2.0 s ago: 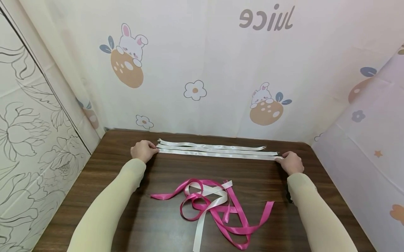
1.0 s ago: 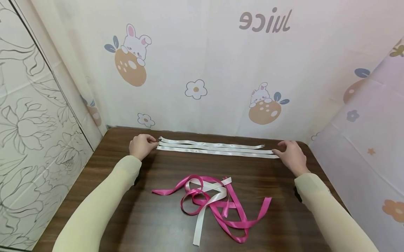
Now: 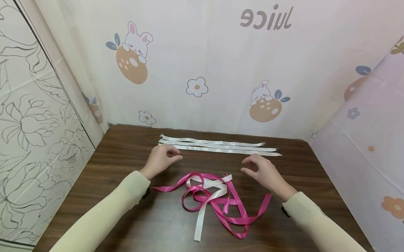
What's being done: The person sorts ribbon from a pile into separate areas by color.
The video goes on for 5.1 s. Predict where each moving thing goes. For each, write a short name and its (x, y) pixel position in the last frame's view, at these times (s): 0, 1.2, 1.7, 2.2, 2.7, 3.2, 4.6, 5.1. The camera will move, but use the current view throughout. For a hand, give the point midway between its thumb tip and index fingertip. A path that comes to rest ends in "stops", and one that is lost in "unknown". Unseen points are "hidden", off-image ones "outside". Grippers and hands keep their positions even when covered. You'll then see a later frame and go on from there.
white satin ribbon: (218, 184) (217, 184) (216, 184) (219, 185) (230, 170) (238, 164) (231, 151) (224, 147)
left hand: (186, 157) (221, 194) (223, 199) (221, 191) (214, 175) (199, 162) (165, 139) (157, 137)
right hand: (249, 168) (228, 195) (229, 196) (231, 190) (242, 174) (251, 168) (268, 161) (281, 159)

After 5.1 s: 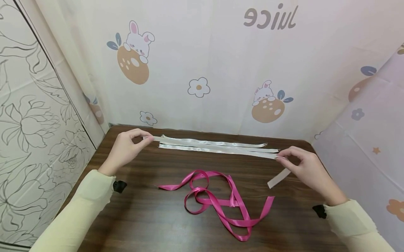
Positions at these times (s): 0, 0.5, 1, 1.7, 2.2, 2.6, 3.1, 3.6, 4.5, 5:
white satin ribbon: (226, 148) (223, 148) (221, 147) (222, 150) (221, 154) stops
left hand: (158, 138) (154, 138) (154, 139) (159, 144) (162, 147) (163, 150) (165, 150) (165, 150) (165, 150) (163, 147)
right hand: (285, 161) (295, 158) (302, 157) (297, 158) (293, 159) (291, 161) (289, 161) (289, 161) (294, 158) (298, 154)

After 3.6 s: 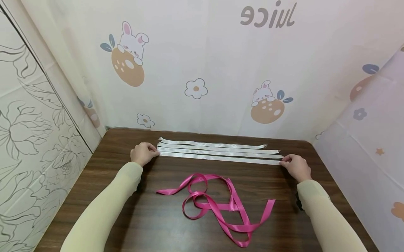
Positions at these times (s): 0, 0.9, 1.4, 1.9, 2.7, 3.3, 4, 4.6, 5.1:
pink satin ribbon: (195, 193) (195, 193) (195, 193) (195, 193) (195, 193) (195, 193) (192, 190) (210, 192) (211, 192)
left hand: (163, 153) (163, 152) (160, 150) (167, 150) (190, 165) (199, 174) (199, 178) (198, 178) (196, 176)
right hand: (290, 163) (295, 160) (299, 155) (292, 152) (252, 159) (224, 171) (209, 181) (214, 181) (228, 178)

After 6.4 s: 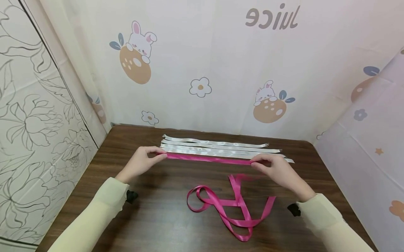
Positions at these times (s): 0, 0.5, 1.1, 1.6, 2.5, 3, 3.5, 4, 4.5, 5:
left hand: (172, 157) (162, 155) (160, 154) (164, 155) (165, 157) (163, 157) (162, 158) (162, 153) (172, 160) (190, 175)
right hand: (257, 166) (276, 163) (294, 165) (298, 168) (298, 172) (300, 172) (302, 171) (311, 166) (294, 161) (263, 167)

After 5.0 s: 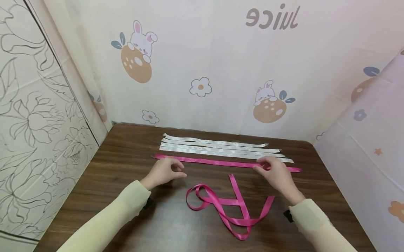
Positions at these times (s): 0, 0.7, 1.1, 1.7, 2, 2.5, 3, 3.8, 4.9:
pink satin ribbon: (226, 222) (226, 222) (226, 222) (226, 220) (225, 213) (229, 201) (230, 194) (235, 186) (237, 168)
left hand: (190, 174) (199, 189) (199, 190) (201, 182) (201, 180) (194, 175) (184, 170) (171, 165) (160, 161)
right hand: (263, 166) (227, 177) (213, 183) (208, 186) (212, 183) (223, 179) (226, 178) (230, 178) (278, 172)

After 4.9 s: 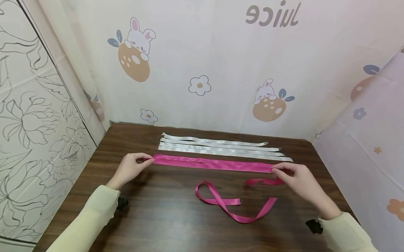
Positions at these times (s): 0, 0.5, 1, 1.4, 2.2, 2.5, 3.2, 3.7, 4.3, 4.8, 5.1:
pink satin ribbon: (237, 167) (232, 166) stops
left hand: (159, 161) (159, 162) (160, 163) (160, 161) (160, 162) (160, 162) (159, 161) (159, 160) (162, 157) (185, 168) (196, 175)
right hand: (278, 171) (294, 169) (299, 173) (297, 175) (298, 177) (298, 175) (299, 176) (301, 174) (314, 172) (286, 172) (264, 176)

